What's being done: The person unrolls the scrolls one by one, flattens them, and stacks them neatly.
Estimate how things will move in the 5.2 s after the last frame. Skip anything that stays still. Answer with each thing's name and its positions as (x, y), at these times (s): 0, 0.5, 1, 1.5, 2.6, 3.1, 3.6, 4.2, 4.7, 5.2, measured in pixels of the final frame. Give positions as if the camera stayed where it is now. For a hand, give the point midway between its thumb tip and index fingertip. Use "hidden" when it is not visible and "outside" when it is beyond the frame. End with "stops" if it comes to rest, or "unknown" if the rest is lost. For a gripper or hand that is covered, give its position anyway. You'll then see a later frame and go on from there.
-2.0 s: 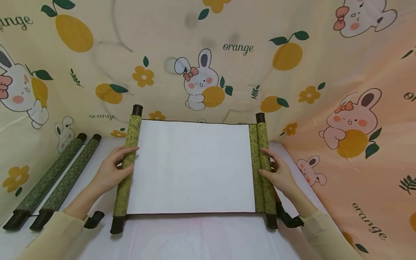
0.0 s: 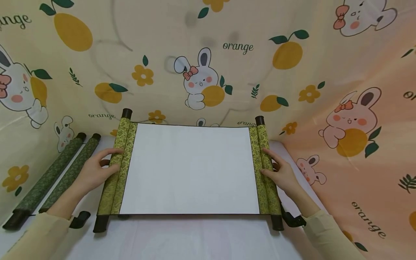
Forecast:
left hand: (126, 157) (127, 158) (130, 158) (132, 158) (137, 161) (134, 164) (122, 162) (81, 165) (74, 169) (70, 170)
right hand: (266, 159) (264, 158) (259, 157) (255, 157) (254, 160) (252, 163) (229, 159) (169, 162) (119, 177) (87, 188)

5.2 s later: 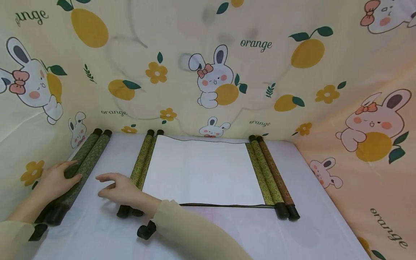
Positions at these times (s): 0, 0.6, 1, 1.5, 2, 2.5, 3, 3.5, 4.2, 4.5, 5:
dark green patterned scroll: (77, 175) (79, 175) (84, 176) (87, 180) (100, 172) (138, 155) (189, 150) (215, 156) (212, 160) stops
left hand: (84, 167) (86, 169) (88, 170) (88, 172) (97, 168) (132, 160) (185, 165) (209, 170) (208, 173) (205, 173) (209, 174)
right hand: (101, 185) (90, 191) (91, 189) (94, 188) (109, 181) (151, 173) (202, 171) (222, 172) (223, 170) (224, 172) (223, 174)

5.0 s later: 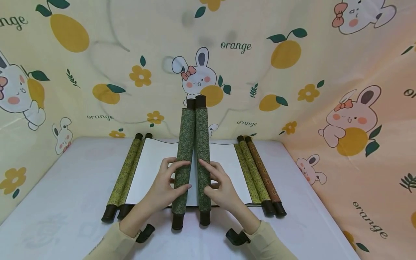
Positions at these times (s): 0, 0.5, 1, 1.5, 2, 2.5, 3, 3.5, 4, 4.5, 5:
left hand: (194, 174) (187, 170) (182, 166) (188, 168) (181, 163) (172, 159) (172, 158) (169, 156) (164, 154) (164, 154) (158, 152)
right hand: (208, 173) (207, 172) (214, 168) (211, 167) (217, 164) (225, 161) (218, 162) (225, 160) (234, 156) stops

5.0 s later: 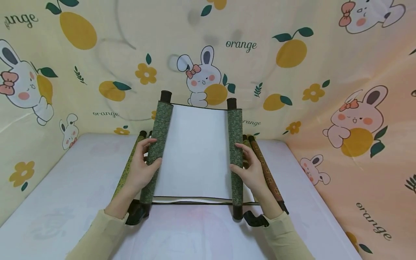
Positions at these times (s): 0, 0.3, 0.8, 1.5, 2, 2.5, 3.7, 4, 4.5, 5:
left hand: (162, 149) (157, 148) (152, 144) (151, 143) (146, 142) (149, 142) (143, 144) (143, 143) (147, 144) (142, 144)
right hand: (237, 154) (241, 153) (247, 152) (246, 153) (244, 153) (253, 149) (262, 147) (265, 148) stops

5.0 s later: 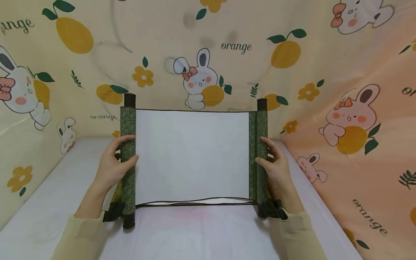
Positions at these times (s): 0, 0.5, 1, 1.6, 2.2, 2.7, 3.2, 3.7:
dark green patterned scroll: (194, 155) (190, 158) (190, 162) (189, 166) (186, 171) (183, 175) (181, 175) (178, 173)
left hand: (140, 146) (128, 147) (130, 148) (121, 149) (117, 153) (114, 153) (119, 154) (122, 154)
right hand: (263, 147) (267, 151) (269, 154) (269, 156) (267, 159) (261, 160) (250, 160) (245, 158)

